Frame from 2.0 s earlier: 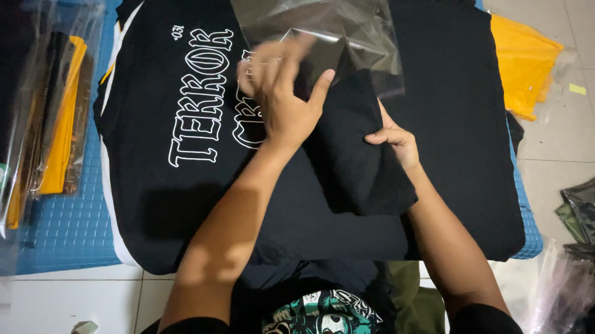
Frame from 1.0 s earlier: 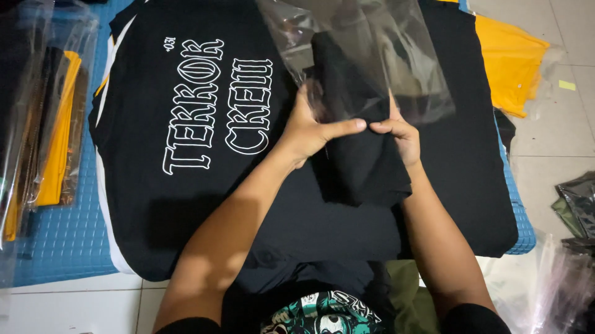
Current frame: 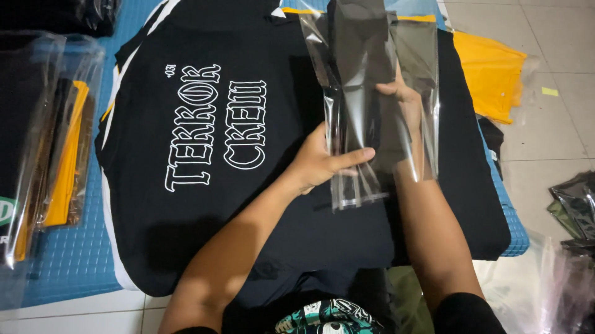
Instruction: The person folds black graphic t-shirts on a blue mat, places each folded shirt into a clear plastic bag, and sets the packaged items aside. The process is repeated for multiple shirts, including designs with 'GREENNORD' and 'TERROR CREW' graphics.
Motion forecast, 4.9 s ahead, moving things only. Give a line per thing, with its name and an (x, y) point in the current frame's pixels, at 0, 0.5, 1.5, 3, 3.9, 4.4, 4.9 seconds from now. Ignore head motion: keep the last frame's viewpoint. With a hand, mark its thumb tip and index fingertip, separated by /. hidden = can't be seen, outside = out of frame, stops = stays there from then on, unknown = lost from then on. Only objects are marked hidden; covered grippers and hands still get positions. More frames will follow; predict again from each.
folded black t-shirt with orange graphic: (361, 79) (361, 91) (336, 119) (315, 140) stops
clear plastic bag: (374, 104) (370, 109) (341, 119) (315, 135) (313, 137) stops
left hand: (377, 152)/(356, 127) (326, 112)/(327, 111) (298, 86)/(293, 98) (280, 80)/(283, 91) (274, 76)/(285, 93) (262, 82)/(272, 94) (263, 81)/(269, 92)
right hand: (378, 84)/(383, 46) (372, 92)/(367, 79) (330, 127)/(335, 75) (332, 150)/(323, 98) (296, 160)/(291, 129) (281, 110)/(300, 80) (268, 102)/(300, 80)

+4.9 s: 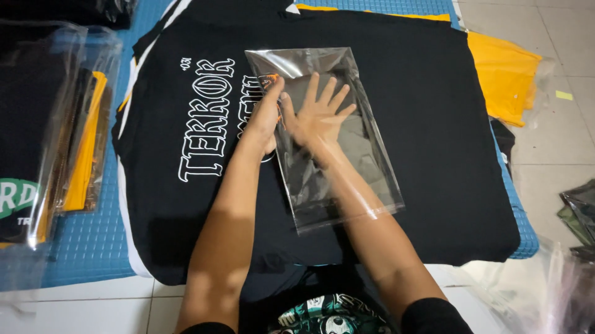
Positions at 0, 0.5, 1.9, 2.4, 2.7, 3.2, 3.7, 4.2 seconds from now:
folded black t-shirt with orange graphic: (325, 137) (327, 134) (355, 130) (357, 162) (359, 179) (356, 181) (355, 175) (358, 151)
clear plastic bag: (324, 135) (328, 131) (355, 123) (357, 159) (360, 178) (358, 179) (357, 173) (354, 146)
left hand: (281, 77)/(284, 88) (284, 79)/(293, 93) (303, 90)/(318, 97) (243, 83)/(240, 89) (274, 96)/(272, 110) (273, 100)/(272, 105) (278, 90)/(277, 97) (287, 109)/(283, 106)
right hand: (283, 98)/(316, 77) (287, 88)/(333, 69) (325, 140)/(354, 94) (349, 209)/(336, 142) (351, 225)/(335, 155) (341, 224)/(344, 149) (380, 241)/(362, 166) (330, 182)/(356, 129)

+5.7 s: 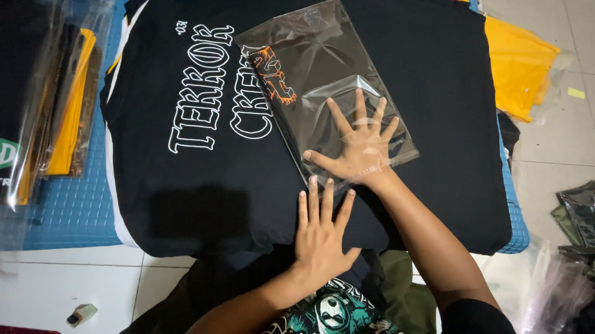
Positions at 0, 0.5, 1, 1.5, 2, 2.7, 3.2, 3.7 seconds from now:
folded black t-shirt with orange graphic: (327, 100) (327, 98) (322, 86) (324, 92) (325, 97) (335, 113) (339, 122) (339, 123)
clear plastic bag: (325, 95) (325, 94) (325, 92) (328, 96) (330, 102) (340, 117) (343, 126) (344, 129)
left hand: (360, 248)/(352, 189) (356, 247)/(347, 185) (356, 245)/(346, 184) (354, 248)/(350, 191) (317, 203)/(319, 186) (347, 218)/(351, 214) (353, 235)/(354, 229) (363, 247)/(357, 228)
right hand: (306, 157)/(329, 98) (302, 162)/(328, 96) (286, 135)/(314, 71) (298, 152)/(331, 91) (392, 175)/(410, 154) (374, 192)/(382, 183) (364, 191)/(367, 157) (341, 185)/(346, 138)

